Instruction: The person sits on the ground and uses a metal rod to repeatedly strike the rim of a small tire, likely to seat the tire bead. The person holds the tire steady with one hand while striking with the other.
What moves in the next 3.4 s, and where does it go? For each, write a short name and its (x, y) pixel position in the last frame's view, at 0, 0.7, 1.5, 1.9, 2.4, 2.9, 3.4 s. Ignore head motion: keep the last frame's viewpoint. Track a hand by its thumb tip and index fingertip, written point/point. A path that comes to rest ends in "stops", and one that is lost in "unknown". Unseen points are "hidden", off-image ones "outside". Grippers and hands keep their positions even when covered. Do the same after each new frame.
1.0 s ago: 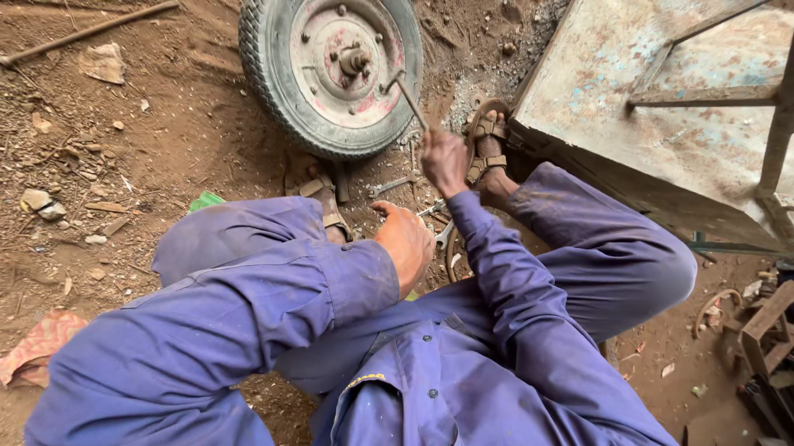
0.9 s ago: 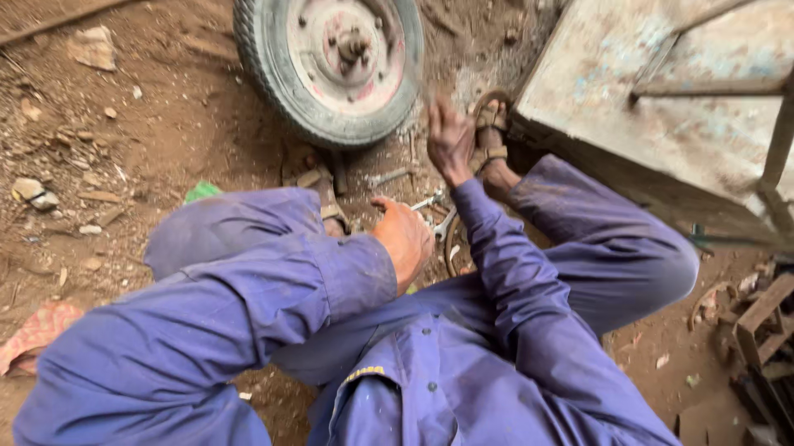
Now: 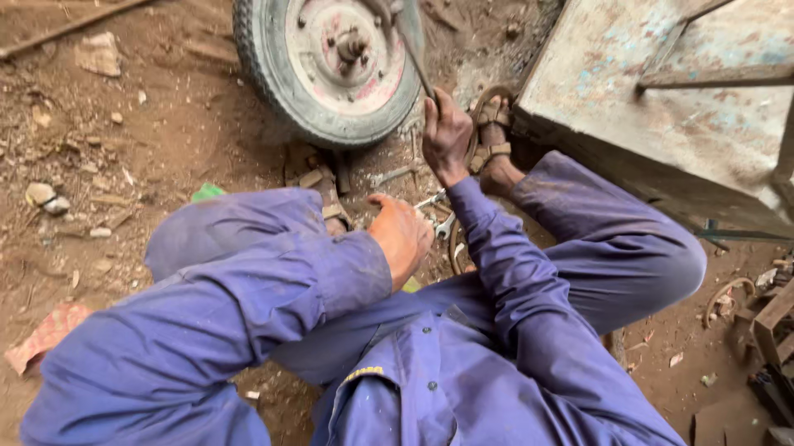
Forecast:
metal striking rod: (416, 59) (396, 109) (434, 42) (444, 42) (451, 49) (445, 56) (396, 96)
left hand: (414, 254)/(420, 225) (413, 247)/(418, 223) (412, 240)/(417, 211) (414, 236)/(415, 215) stops
right hand: (433, 105)/(430, 101) (417, 123)/(416, 137) (435, 83)/(419, 92) (441, 83)/(424, 90) (444, 88)/(428, 92) (442, 88)/(423, 94) (413, 114)/(398, 125)

